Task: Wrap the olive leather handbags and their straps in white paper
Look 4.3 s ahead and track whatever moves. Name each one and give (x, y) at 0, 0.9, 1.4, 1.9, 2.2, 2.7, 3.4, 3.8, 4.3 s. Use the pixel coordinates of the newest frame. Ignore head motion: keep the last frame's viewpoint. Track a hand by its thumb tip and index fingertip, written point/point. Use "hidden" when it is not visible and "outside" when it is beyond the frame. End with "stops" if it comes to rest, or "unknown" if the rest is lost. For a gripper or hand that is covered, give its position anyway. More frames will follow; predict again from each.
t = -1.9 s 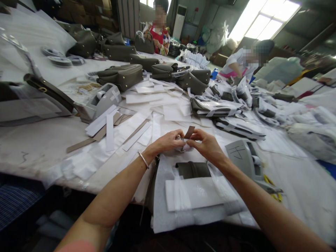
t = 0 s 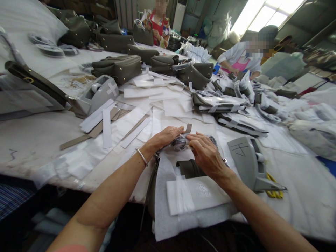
left hand: (187, 130)/(184, 140) (186, 134)/(185, 135) (191, 141)/(191, 144) (192, 140)/(190, 138) (189, 141)/(187, 138) (191, 142)/(189, 139) (190, 139)/(188, 137) (188, 140)/(186, 136) (188, 141)/(188, 139)
right hand: (192, 145)/(187, 148) (189, 134)/(192, 138) (194, 137)/(195, 140) (192, 131)/(195, 135) (190, 134)/(194, 123) (190, 135)/(188, 139) (187, 131)/(187, 135) (185, 134)/(186, 135) (190, 151)/(186, 138)

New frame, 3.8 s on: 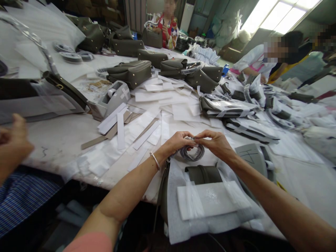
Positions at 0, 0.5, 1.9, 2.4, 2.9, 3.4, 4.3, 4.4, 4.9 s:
coiled wrapped bag strap: (192, 150) (190, 152) (193, 155) (192, 145) (192, 144) (193, 143) (192, 143) stops
left hand: (197, 145)/(195, 141) (198, 146)/(197, 144) (200, 149)/(198, 145) (199, 141)/(194, 135) stops
right hand: (195, 139)/(195, 140) (198, 156)/(195, 142) (202, 150)/(201, 145) (299, 192)/(294, 191) (303, 194)/(297, 193) (307, 220)/(311, 225) (196, 139)/(203, 140) (195, 139)/(202, 140) (194, 138)/(200, 142)

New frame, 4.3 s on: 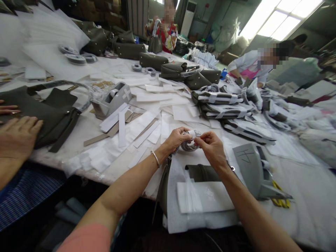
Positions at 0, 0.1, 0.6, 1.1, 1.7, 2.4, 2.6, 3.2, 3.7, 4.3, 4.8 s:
olive handbag wrapped in white paper: (202, 193) (202, 193) (202, 193) (202, 193) (202, 193) (202, 193) (202, 193) (202, 193) (202, 193) (207, 188) (205, 192)
coiled wrapped bag strap: (190, 141) (188, 142) (188, 142) (190, 145) (192, 144) (192, 144) (192, 144) (193, 148) stops
left hand: (193, 138)/(192, 133) (192, 138)/(191, 133) (192, 138)/(191, 134) (193, 136)/(190, 136) (186, 133)/(185, 127) (191, 144)/(194, 135) (193, 139)/(196, 133) (204, 206)/(207, 183) (184, 202)/(182, 176) (165, 205)/(160, 182) (180, 223)/(176, 191)
right hand: (194, 137)/(201, 139) (193, 137)/(199, 139) (192, 137)/(198, 141) (193, 139)/(192, 134) (194, 136)/(194, 125) (237, 172)/(227, 158) (217, 224)/(215, 194) (224, 182)/(219, 168) (294, 230)/(275, 215) (228, 225)/(213, 218) (230, 207)/(215, 207)

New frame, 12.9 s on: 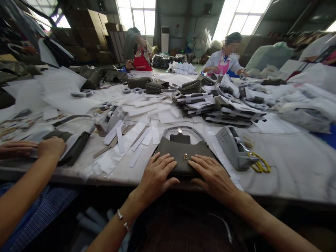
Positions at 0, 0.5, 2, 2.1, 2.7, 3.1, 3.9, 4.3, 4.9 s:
left hand: (176, 176)/(176, 163) (176, 171)/(172, 169) (180, 188)/(186, 167) (182, 188)/(186, 167) (174, 185)/(176, 167) (164, 181)/(164, 162) (194, 170)/(190, 162) (190, 171)/(188, 164) (191, 172)/(188, 165)
right hand: (195, 176)/(188, 163) (194, 173)/(193, 166) (194, 186)/(189, 167) (185, 177)/(183, 159) (157, 160)/(151, 153) (170, 142)/(163, 143) (168, 142)/(163, 143) (165, 126)/(162, 118) (166, 122)/(161, 115)

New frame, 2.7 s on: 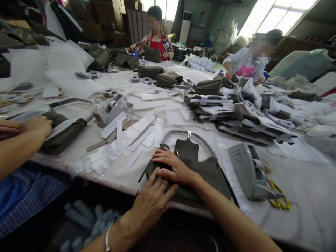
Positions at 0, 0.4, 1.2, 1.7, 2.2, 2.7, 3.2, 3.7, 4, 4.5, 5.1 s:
white wrapping paper sheet: hidden hidden (178, 119) (178, 119) (176, 120) (173, 118) (192, 156) (190, 172) (197, 167) (196, 169) (189, 165)
left hand: (172, 204)/(178, 184) (162, 199)/(165, 174) (200, 194)/(196, 182) (194, 192)/(192, 183) (195, 194)/(192, 184) (195, 199)/(194, 184) (192, 195)/(194, 185) (183, 195)/(191, 192) (184, 195)/(191, 191) (181, 197)/(185, 195) (180, 196)/(187, 188)
right hand: (157, 173)/(152, 162) (177, 154)/(168, 153) (173, 152)/(168, 151) (171, 129)/(170, 119) (173, 123)/(170, 114) (177, 116)/(175, 117) (227, 175)/(212, 175) (206, 197)/(196, 174) (193, 201)/(189, 174) (191, 199)/(187, 174) (191, 184)/(183, 175)

